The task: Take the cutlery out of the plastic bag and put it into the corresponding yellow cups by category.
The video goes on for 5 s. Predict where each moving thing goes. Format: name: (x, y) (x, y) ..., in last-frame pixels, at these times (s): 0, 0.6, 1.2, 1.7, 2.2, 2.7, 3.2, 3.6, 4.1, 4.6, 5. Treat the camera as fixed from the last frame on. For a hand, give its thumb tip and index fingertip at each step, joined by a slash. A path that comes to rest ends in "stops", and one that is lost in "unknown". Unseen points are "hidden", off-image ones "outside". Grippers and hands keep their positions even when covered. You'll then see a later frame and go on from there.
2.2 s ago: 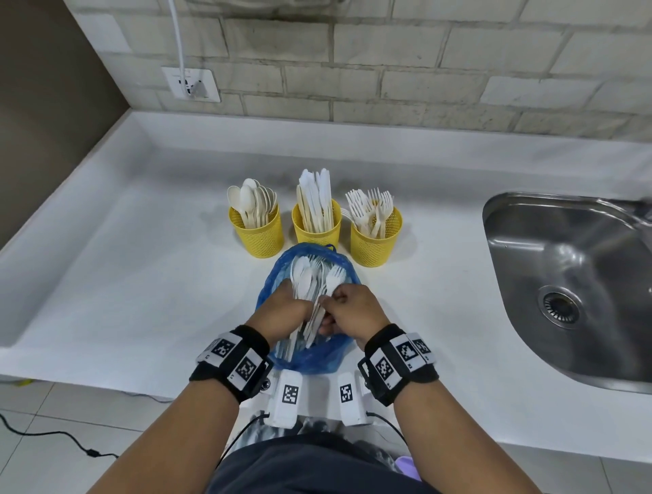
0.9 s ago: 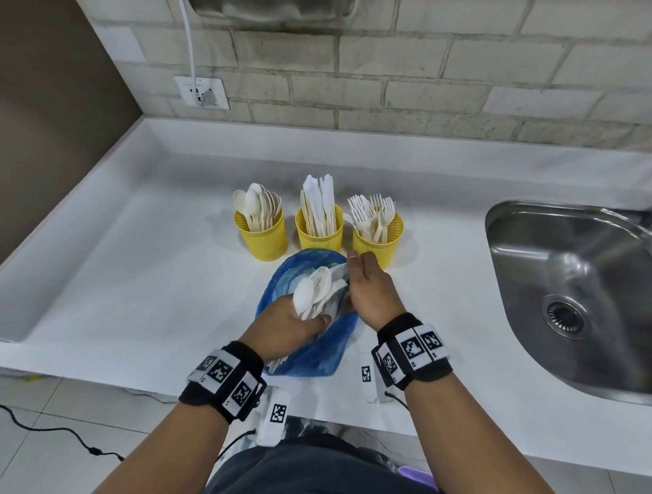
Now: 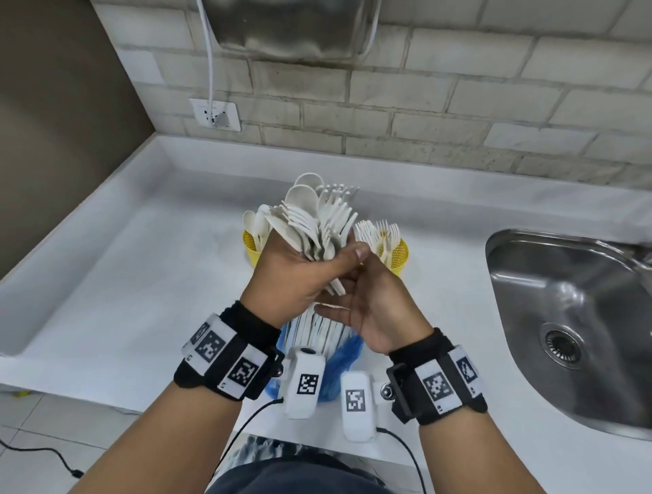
bunch of white plastic cutlery with spoons: (314, 232) (309, 255) (288, 255) (264, 257) (257, 249) (244, 224) (246, 223) (250, 222) (257, 225) (261, 231) (262, 230)
bunch of white plastic forks: hidden hidden hidden hidden hidden (279, 206) (293, 204) (340, 195) (327, 193) (346, 187) (335, 184)
left hand: (359, 249)/(350, 238) (343, 274)/(338, 263) (313, 271)/(312, 267) (291, 281)/(291, 246) (273, 265)/(269, 244) (262, 240)/(269, 228) (264, 238)/(271, 230) (268, 239)/(273, 232) (277, 241)/(280, 232) (278, 248)/(283, 253) (280, 246)/(283, 253)
right hand: (357, 240)/(321, 259) (330, 261)/(303, 250) (329, 228)/(322, 221) (276, 222)/(280, 210) (283, 207)/(284, 204) (284, 210)/(287, 195) (293, 205)/(300, 222) (358, 181)/(347, 186) (297, 196)/(296, 199) (319, 184)/(319, 186) (316, 177)/(311, 193)

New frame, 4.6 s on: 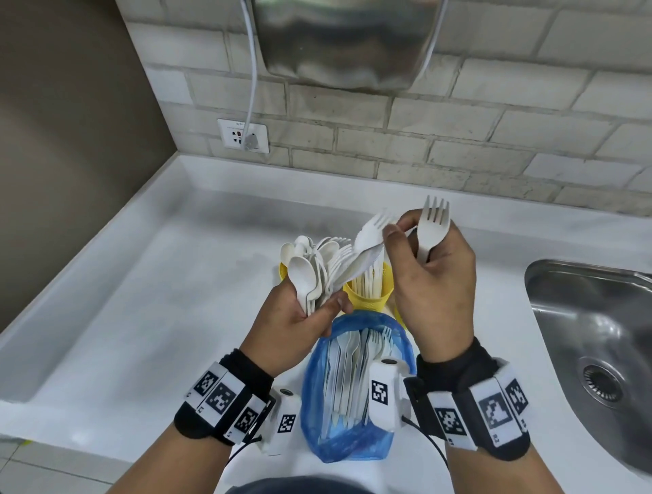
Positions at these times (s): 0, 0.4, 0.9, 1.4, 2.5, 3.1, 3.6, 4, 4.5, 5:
bunch of white plastic forks: (429, 236) (411, 230) (418, 237) (534, 219) (445, 227) (433, 232) (445, 226) (415, 234) (398, 239) (405, 257)
left hand: (336, 295)/(343, 301) (340, 294)/(345, 302) (348, 299)/(353, 311) (344, 292)/(347, 304) (342, 295)/(330, 287) (345, 287)/(337, 269) (343, 286)/(339, 266) (342, 292)/(334, 275) (342, 279)/(335, 258) (350, 285)/(336, 263)
right hand: (393, 231)/(397, 235) (393, 224)/(377, 237) (398, 223)/(367, 237) (513, 199)/(485, 238) (411, 226)/(403, 242) (398, 236)/(387, 241) (404, 223)/(404, 260) (373, 243)/(367, 249) (349, 250)/(353, 252) (377, 240)/(381, 260)

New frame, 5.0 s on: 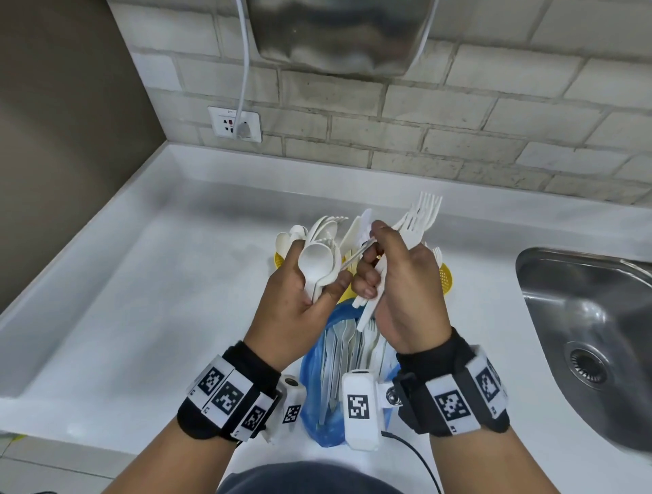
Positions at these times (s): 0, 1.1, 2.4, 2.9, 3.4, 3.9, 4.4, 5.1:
bunch of white plastic cutlery with spoons: (321, 265) (330, 263) (329, 259) (322, 258) (325, 260) (323, 259) (328, 259) (334, 260)
bunch of white plastic forks: (402, 242) (414, 231) (502, 218) (388, 240) (394, 240) (420, 240) (482, 242) (406, 235)
white plastic knife: hidden (359, 243) (356, 242) (353, 241) (349, 239) (347, 236) (352, 236) (356, 226)
left hand: (348, 272)/(333, 250) (357, 282)/(352, 308) (350, 275)/(353, 282) (349, 267)/(362, 232) (347, 274)/(356, 249) (352, 273)/(353, 254) (353, 275)/(351, 253) (365, 280)/(357, 231)
right hand: (374, 227)/(378, 246) (363, 243)/(360, 232) (491, 200)/(455, 206) (343, 248)/(353, 245) (365, 250)/(382, 273) (378, 235)/(392, 253) (455, 220)/(458, 235) (363, 258)/(367, 262)

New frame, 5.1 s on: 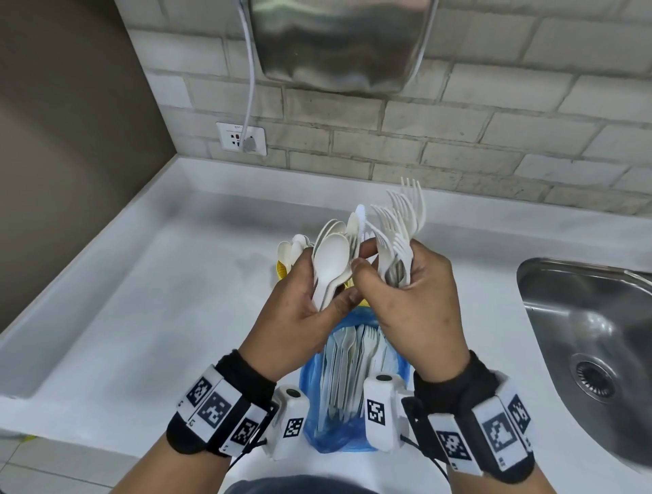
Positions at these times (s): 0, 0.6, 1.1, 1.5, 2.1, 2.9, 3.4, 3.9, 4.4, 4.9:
bunch of white plastic cutlery with spoons: (330, 267) (322, 296) (317, 326) (293, 320) (285, 307) (310, 313) (342, 300) (375, 310) (380, 304) (377, 301)
bunch of white plastic forks: (397, 242) hidden hidden hidden hidden (435, 356) outside hidden outside outside
white plastic knife: (351, 234) (341, 252) (330, 270) (320, 286) (311, 280) (333, 293) (356, 280) (384, 291) (384, 283) (381, 281)
left hand: (360, 285)/(352, 240) (363, 331)/(350, 272) (356, 369)/(345, 306) (312, 325)/(314, 275) (306, 316)/(322, 287) (339, 325)/(339, 328) (365, 297)/(376, 323) (392, 289)/(401, 315) (399, 286)/(415, 311) (398, 281)/(417, 299)
right hand: (357, 264)/(360, 268) (360, 279)/(363, 259) (343, 308)/(339, 289) (397, 272)/(396, 274) (330, 284)/(344, 302) (430, 268)/(416, 264) (453, 248)/(462, 265) (438, 266)/(466, 252) (445, 273)/(452, 293) (428, 276)/(431, 286)

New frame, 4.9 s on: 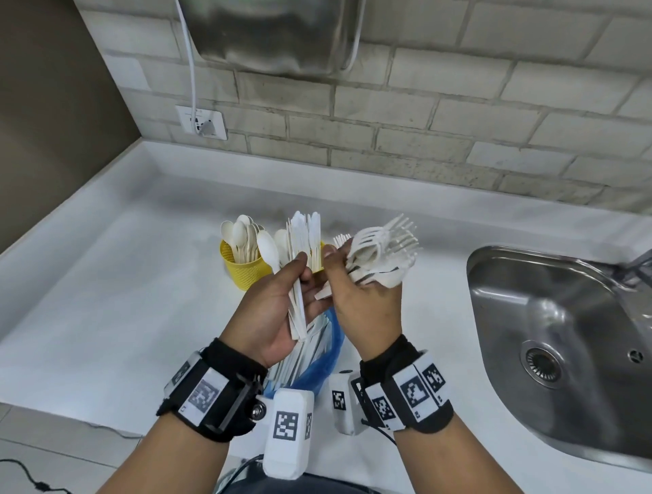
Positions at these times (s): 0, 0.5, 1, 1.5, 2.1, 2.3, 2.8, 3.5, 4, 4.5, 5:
bunch of white plastic cutlery with spoons: (285, 273) (278, 266) (279, 265) (279, 268) (287, 265) (290, 264) (302, 268) (301, 272) (299, 276) (308, 277) (325, 272)
bunch of white plastic forks: (377, 257) (432, 247) (403, 236) (372, 245) (346, 249) stops
white plastic knife: (290, 255) (284, 244) (287, 243) (288, 245) (300, 245) (311, 243) (328, 244) (361, 254) (346, 246) (351, 246) (366, 244)
left hand: (308, 255)/(323, 273) (297, 250)/(306, 275) (298, 252)/(309, 277) (300, 257)/(311, 281) (309, 256)/(316, 281) (315, 259)/(327, 281) (328, 268)/(343, 297) (323, 271)/(341, 290) (321, 278)/(320, 315) (333, 283)/(339, 291) (313, 258)/(330, 308)
right hand: (327, 249)/(330, 258) (391, 237)/(388, 254) (377, 239)/(382, 254) (356, 253)/(368, 256) (351, 247)/(359, 219) (347, 248)/(350, 232) (330, 237)/(332, 237) (389, 220)/(371, 226) (316, 256)/(324, 252) (322, 249)/(326, 252) (335, 246)/(340, 236)

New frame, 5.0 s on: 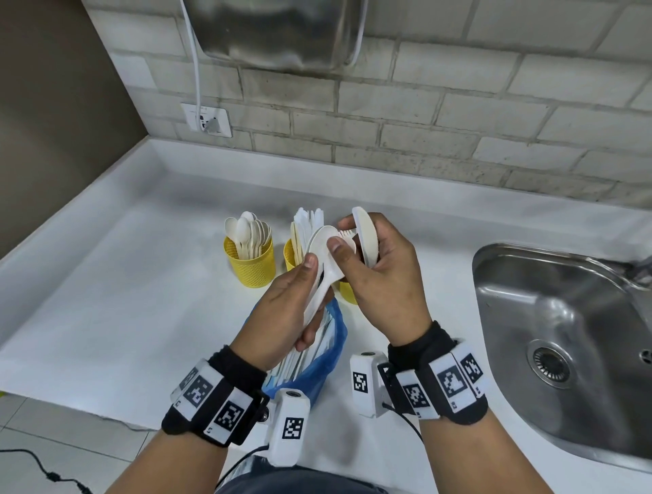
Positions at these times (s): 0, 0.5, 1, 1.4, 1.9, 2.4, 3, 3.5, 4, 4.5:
bunch of white plastic cutlery with spoons: (324, 267) (326, 272) (293, 272) (222, 205) (228, 223) (237, 231) stops
white plastic knife: (367, 239) (362, 243) (346, 238) (353, 238) (325, 225) (297, 234) (291, 239) (287, 243) stops
left hand: (313, 254)/(330, 303) (329, 270)/(327, 301) (305, 283)/(300, 287) (240, 212)/(238, 216) (247, 235)/(239, 205) (247, 242)/(247, 215) (263, 255)/(252, 206) (261, 262)/(231, 197) (266, 265)/(234, 200) (263, 268)/(231, 200)
right hand: (336, 241)/(341, 231) (335, 242)/(334, 242) (315, 235)/(323, 232) (366, 210)/(345, 221) (342, 205)/(332, 207) (300, 228)/(312, 238) (280, 232)/(301, 200) (300, 256)/(302, 250) (313, 279)/(308, 278) (309, 275)/(305, 275)

